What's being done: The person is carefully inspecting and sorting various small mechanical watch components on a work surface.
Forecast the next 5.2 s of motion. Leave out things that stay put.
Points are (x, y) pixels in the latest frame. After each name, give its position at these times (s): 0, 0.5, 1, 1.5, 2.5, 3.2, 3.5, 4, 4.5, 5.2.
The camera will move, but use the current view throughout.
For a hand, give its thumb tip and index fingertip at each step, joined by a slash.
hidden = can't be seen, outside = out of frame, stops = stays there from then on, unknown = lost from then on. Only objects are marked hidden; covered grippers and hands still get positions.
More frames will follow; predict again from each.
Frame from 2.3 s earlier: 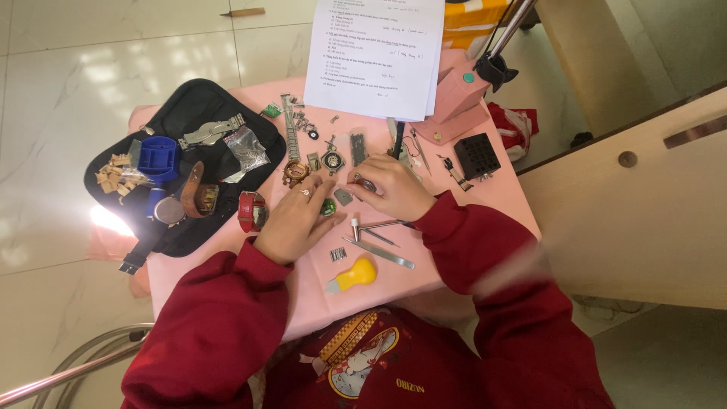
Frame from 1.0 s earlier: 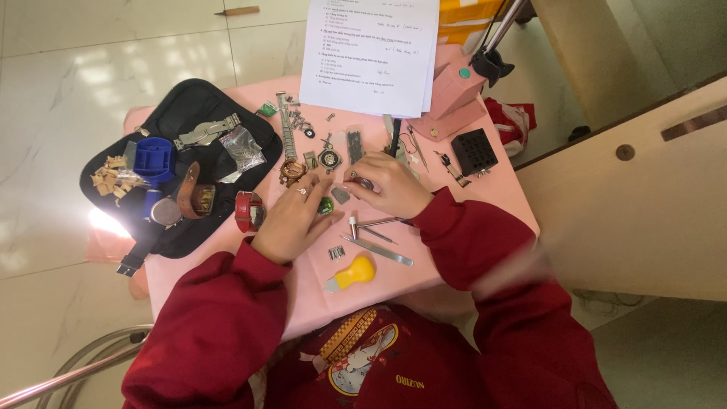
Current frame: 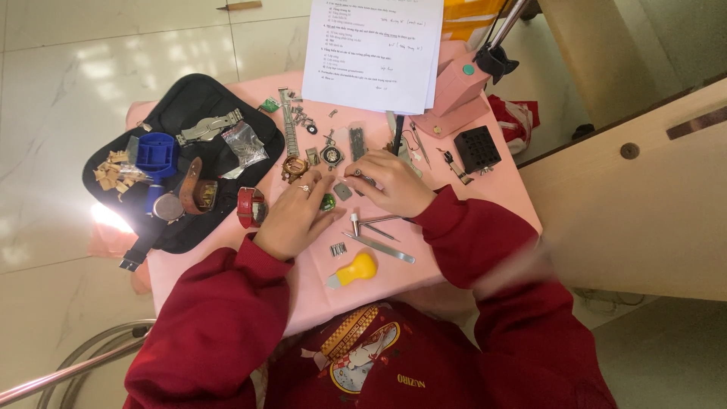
left hand: (341, 214)/(336, 176) (341, 214)/(337, 176) (342, 214)/(337, 177) (343, 214)/(336, 176) (328, 222)/(327, 188) (322, 215)/(331, 191) (327, 222)/(332, 192) (327, 220)/(331, 191) (329, 219)/(328, 196) (329, 219)/(325, 202)

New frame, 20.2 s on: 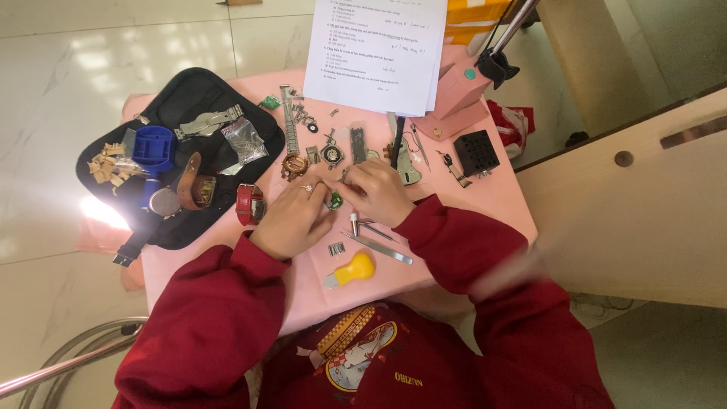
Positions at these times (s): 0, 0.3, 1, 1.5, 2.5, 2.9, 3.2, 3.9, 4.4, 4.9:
right hand: (333, 184)/(349, 186) (332, 183)/(348, 188) (332, 183)/(327, 157) (336, 182)/(322, 166) (337, 183)/(326, 165) (333, 182)/(326, 164) (330, 181)/(326, 163) (331, 187)/(316, 174) (328, 182)/(322, 165) (326, 182)/(312, 162)

